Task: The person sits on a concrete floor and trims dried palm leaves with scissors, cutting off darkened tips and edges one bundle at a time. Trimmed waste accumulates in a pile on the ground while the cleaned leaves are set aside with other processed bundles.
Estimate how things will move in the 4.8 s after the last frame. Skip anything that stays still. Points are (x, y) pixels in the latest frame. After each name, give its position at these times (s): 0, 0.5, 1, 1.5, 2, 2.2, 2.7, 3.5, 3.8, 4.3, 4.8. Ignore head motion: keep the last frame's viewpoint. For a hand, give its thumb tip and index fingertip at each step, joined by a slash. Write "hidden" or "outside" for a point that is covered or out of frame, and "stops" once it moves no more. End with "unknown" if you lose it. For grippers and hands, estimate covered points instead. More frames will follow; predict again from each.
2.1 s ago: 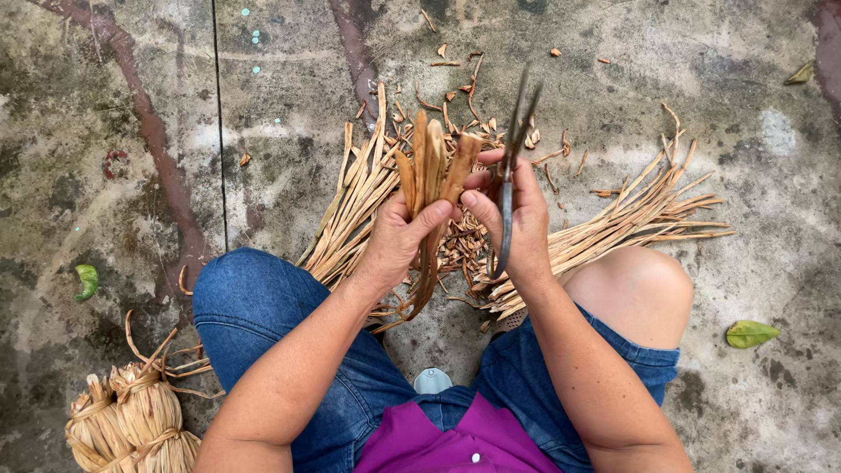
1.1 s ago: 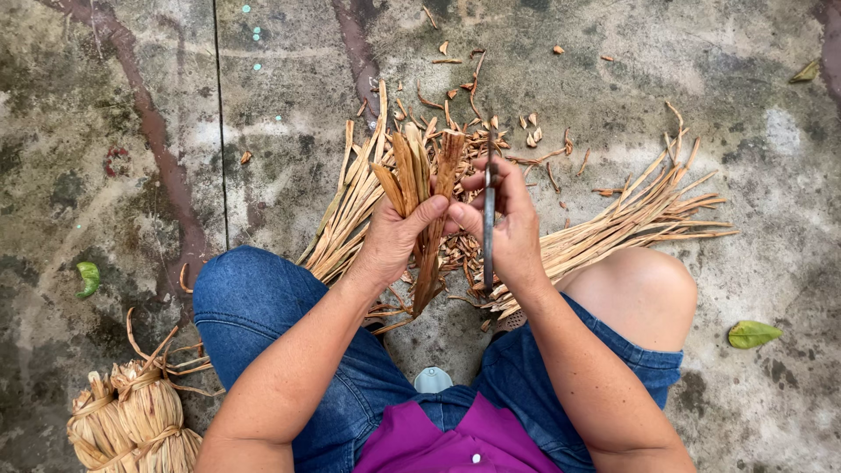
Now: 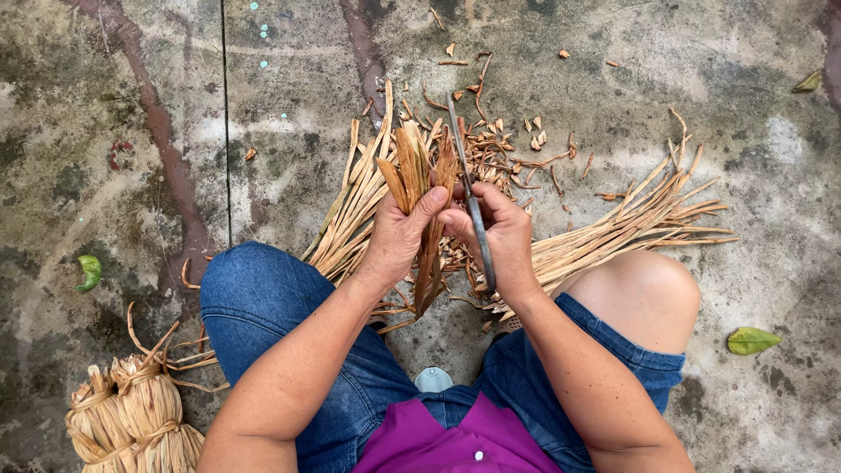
large metal scissors: (470, 197) (458, 201) (530, 183) (570, 168) (554, 185) (497, 210) (476, 210) (452, 248) (452, 228) (422, 263) (437, 218)
bunch of dried palm leaves: (423, 210) (417, 192) (504, 173) (505, 161) (344, 135) (327, 127) (316, 138) (263, 121) (270, 128) (254, 129) (258, 138)
left hand: (439, 189)/(446, 185) (436, 175)/(441, 160) (482, 267)/(464, 178) (486, 213)/(492, 227) (294, 105)/(320, 110) (263, 106)/(290, 108) (255, 111)/(286, 119) (182, 117)/(209, 113) (193, 119)/(221, 118) (176, 123)/(205, 123) (178, 128)/(208, 128)
right hand: (442, 215)/(451, 192) (423, 241)/(445, 185) (478, 181)/(499, 141) (523, 189)/(547, 138) (532, 218)/(530, 179) (480, 244)/(479, 206) (466, 237)/(461, 212) (451, 261)/(431, 252) (459, 234)/(432, 236) (435, 267)/(402, 275) (444, 221)/(422, 235)

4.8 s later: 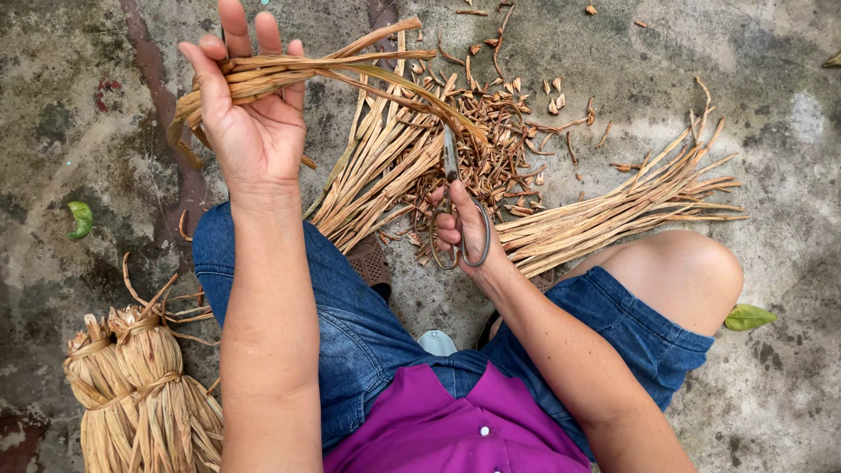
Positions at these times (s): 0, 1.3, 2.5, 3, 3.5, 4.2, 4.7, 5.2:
large metal scissors: (452, 179) (498, 105) outside (811, 246) (734, 185) (605, 81) (492, 99) (499, 108)
bunch of dried palm leaves: (269, 75) (442, 120) (603, 217) hidden hidden hidden hidden hidden
bunch of dried palm leaves: hidden hidden hidden hidden (395, 185) (344, 129) (368, 146) (448, 151)
left hand: (182, 56)/(216, 58) (456, 159)/(430, 98) (563, 254)/(552, 223) (536, 239)/(521, 215) (385, 216)/(370, 194) (359, 123)/(360, 121) (386, 149)/(387, 145) (464, 175)/(463, 148)
right hand: (459, 182)/(435, 196) (515, 130)/(513, 89) outside (829, 188)/(814, 180) unknown

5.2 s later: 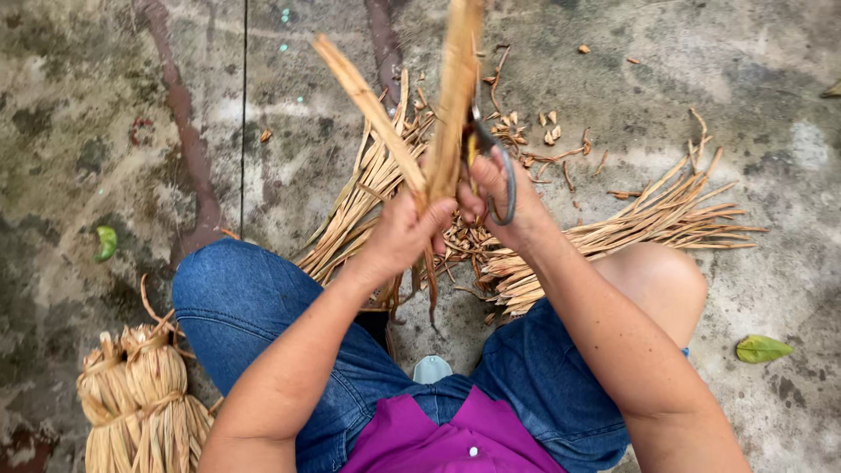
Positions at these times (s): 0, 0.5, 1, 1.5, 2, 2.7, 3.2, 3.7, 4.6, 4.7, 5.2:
large metal scissors: (480, 138) (498, 185) (490, 176) (504, 152) (573, 105) (602, 95) (514, 131) (533, 118) (582, 98) (573, 98) (477, 183)
bunch of dried palm leaves: (434, 177) (461, 171) (462, 169) (459, 172) (454, 187) (458, 201) (433, 174) (426, 170) (408, 166) (405, 163) (367, 146)
left hand: (449, 200)/(449, 175) (460, 210)/(457, 157) (457, 198)/(460, 153) (472, 205)/(461, 145) (463, 192)/(471, 170) (471, 216)/(474, 191) (443, 180)/(452, 175) (435, 193)/(450, 169) (425, 172)/(427, 156) (419, 167)/(423, 161) (378, 144)/(381, 138)
right hand: (480, 158)/(460, 129) (455, 196)/(456, 145) (457, 181)/(478, 130) (469, 166)/(497, 109) (504, 144)/(571, 85) (539, 118)/(601, 68) (478, 174)/(510, 119) (494, 156)/(522, 109) (533, 141)/(571, 91) (527, 140)/(562, 91) (467, 204)/(458, 171)

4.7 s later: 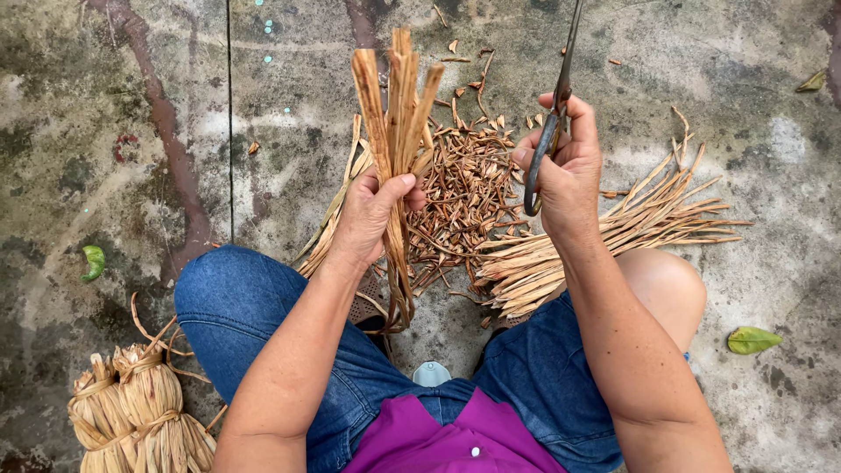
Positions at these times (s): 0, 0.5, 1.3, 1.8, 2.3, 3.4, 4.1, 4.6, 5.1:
large metal scissors: (559, 105) (467, 192) (434, 208) (498, 167) (500, 157) (515, 144) (525, 142) (532, 141) (465, 188)
bunch of dried palm leaves: (396, 173) (357, 158) (369, 165) (409, 190) (438, 193) (437, 199) (431, 204) (431, 204) (411, 190)
left hand: (409, 177)/(413, 170) (367, 156)/(370, 149) (381, 164)/(380, 158) (432, 188)/(421, 166) (455, 214)/(438, 169) (451, 200)/(452, 189) (456, 211)/(442, 182) (451, 208)/(451, 194) (426, 185)/(429, 174)
right hand: (515, 147)/(547, 98) (459, 213)/(448, 180) (466, 217)/(417, 225) (451, 207)/(473, 163) (455, 181)/(479, 149) (467, 189)/(488, 141) (469, 182)/(500, 131) (472, 183)/(506, 132) (433, 221)/(462, 163)

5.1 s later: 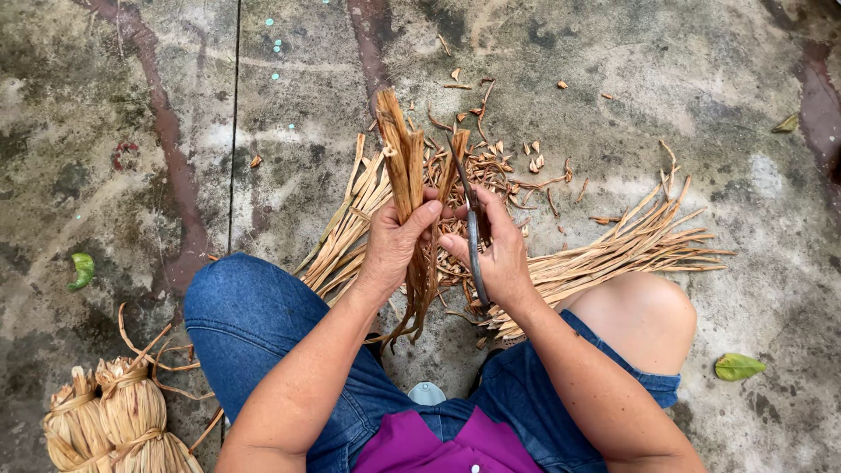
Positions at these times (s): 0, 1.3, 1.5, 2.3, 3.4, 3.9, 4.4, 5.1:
large metal scissors: (472, 210) (526, 181) (525, 183) (464, 216) (516, 187) (511, 190) (479, 219) (468, 225)
bunch of dried palm leaves: (418, 210) (434, 227) (432, 227) (412, 219) (430, 232) (430, 229) (420, 214) (418, 214)
left hand: (433, 206)/(436, 196) (453, 224)/(467, 213) (455, 229)/(460, 221) (440, 214)/(427, 208) (464, 232)/(448, 212) (453, 225)/(452, 215) (440, 213)/(440, 205) (436, 211)/(439, 207)
right hand: (439, 241)/(468, 186) (486, 204)/(496, 171) (484, 205)/(498, 169) (432, 236)/(461, 194) (474, 208)/(495, 177) (473, 214)/(492, 180) (447, 235)/(468, 192) (440, 235)/(450, 213)

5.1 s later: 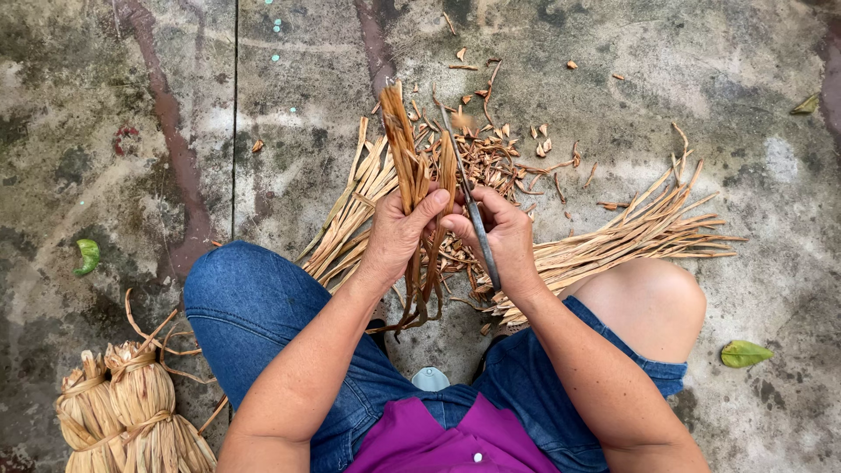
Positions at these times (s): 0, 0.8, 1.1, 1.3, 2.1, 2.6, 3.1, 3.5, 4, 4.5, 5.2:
large metal scissors: (473, 210) (507, 192) (513, 185) (529, 174) (480, 208) (470, 212) (473, 207) (503, 202) (515, 180) (534, 177) (513, 188)
bunch of dried palm leaves: (422, 200) (455, 208) (461, 209) (450, 216) (421, 204) (419, 204) (420, 203) (429, 205) (459, 206) (468, 207) (435, 218)
left hand: (441, 196)/(444, 192) (472, 218)/(459, 170) (478, 228)/(462, 172) (470, 218)/(470, 193) (438, 197)/(439, 180) (436, 194)/(438, 184) (439, 196)/(440, 188) (448, 198)/(443, 187) (468, 219)/(455, 175) (474, 227)/(465, 172) (455, 209)/(456, 196)
right hand: (444, 221)/(455, 198) (465, 206)/(494, 175) (474, 199)/(500, 170) (487, 192)/(510, 164) (449, 223)/(468, 179) (440, 233)/(463, 183) (444, 221)/(459, 204) (459, 217)/(479, 188) (477, 195)/(496, 171) (486, 189)/(522, 161) (470, 204)/(492, 168)

